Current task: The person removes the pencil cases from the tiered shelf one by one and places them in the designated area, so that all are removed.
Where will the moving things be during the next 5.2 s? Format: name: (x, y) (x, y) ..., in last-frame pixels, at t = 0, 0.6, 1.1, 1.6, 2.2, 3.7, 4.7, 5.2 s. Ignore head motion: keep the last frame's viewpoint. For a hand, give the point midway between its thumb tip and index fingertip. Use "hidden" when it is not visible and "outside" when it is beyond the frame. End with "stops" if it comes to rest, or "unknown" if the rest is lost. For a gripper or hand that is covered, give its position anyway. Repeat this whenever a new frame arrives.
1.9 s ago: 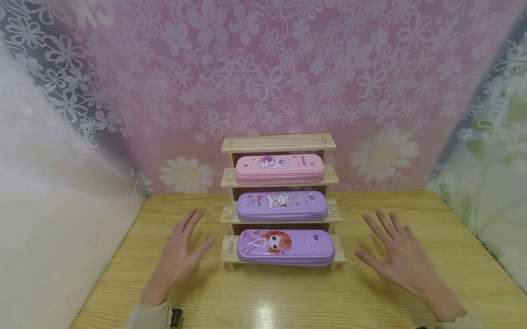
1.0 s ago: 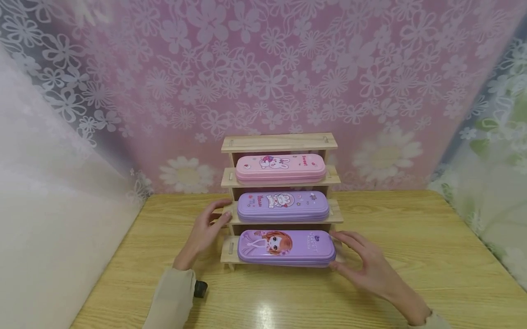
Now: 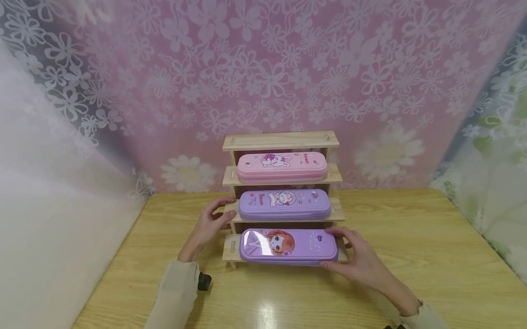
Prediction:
purple pencil case with girl picture: (288, 246) (298, 249) (316, 249) (333, 246) (356, 240) (408, 237) (394, 212) (377, 210)
right hand: (328, 247) (336, 248) (354, 246) (372, 243) (396, 238) (454, 239) (423, 220) (403, 221)

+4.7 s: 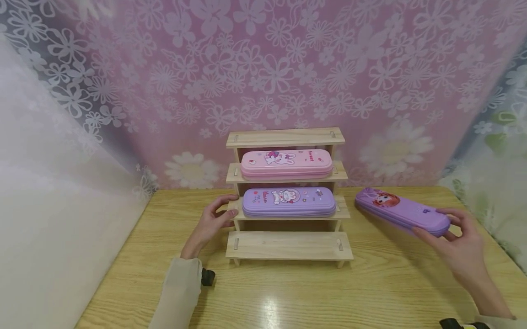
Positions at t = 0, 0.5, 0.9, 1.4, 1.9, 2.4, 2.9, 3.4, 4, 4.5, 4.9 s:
purple pencil case with girl picture: (400, 212) (383, 209) (376, 214) stops
right hand: (430, 220) (409, 221) (396, 232) (395, 237) (395, 222) (379, 212) (353, 206) (332, 200) (327, 209) (326, 212) (324, 212)

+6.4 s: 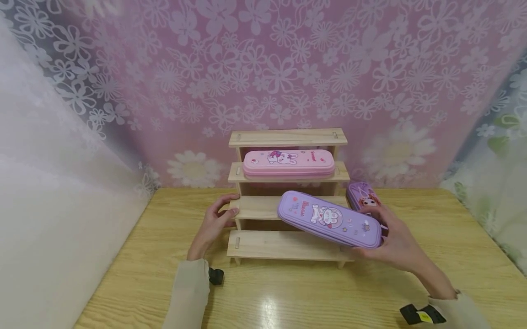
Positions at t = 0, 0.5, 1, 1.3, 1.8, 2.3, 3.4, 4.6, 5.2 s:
lavender pencil case with bunny picture: (329, 219) (352, 220) (368, 218) (373, 219) (384, 221) (401, 218) (428, 213) (413, 215) (411, 215)
right hand: (361, 231) (385, 234) (403, 234) (409, 236) (421, 239) (437, 236) (456, 231) (439, 234) (434, 227)

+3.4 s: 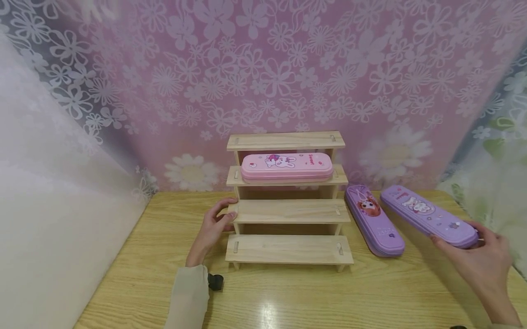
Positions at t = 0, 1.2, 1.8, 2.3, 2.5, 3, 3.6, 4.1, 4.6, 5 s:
lavender pencil case with bunny picture: (426, 215) (411, 217) stops
right hand: (454, 232) (438, 236) (432, 228) (417, 216) (409, 210) (385, 195) (350, 179) (332, 170) (325, 167) (323, 169)

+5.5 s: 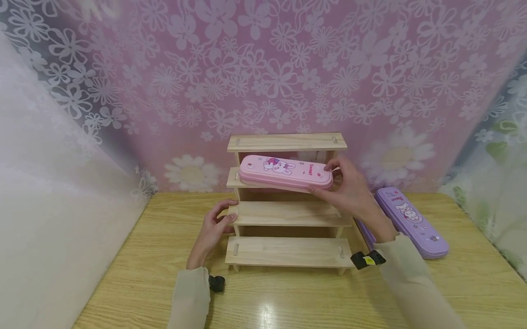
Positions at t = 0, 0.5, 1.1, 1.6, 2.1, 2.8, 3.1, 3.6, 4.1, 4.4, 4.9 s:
pink pencil case with bunny picture: (286, 173) (285, 173) (284, 177) (288, 180) (308, 185) (334, 189) (347, 189) (372, 191) (402, 195) (421, 199) (443, 207)
right hand: (324, 180) (319, 178) (315, 187) (319, 193) (337, 199) (363, 205) (377, 208) (401, 213) (429, 219) (446, 224) (468, 228)

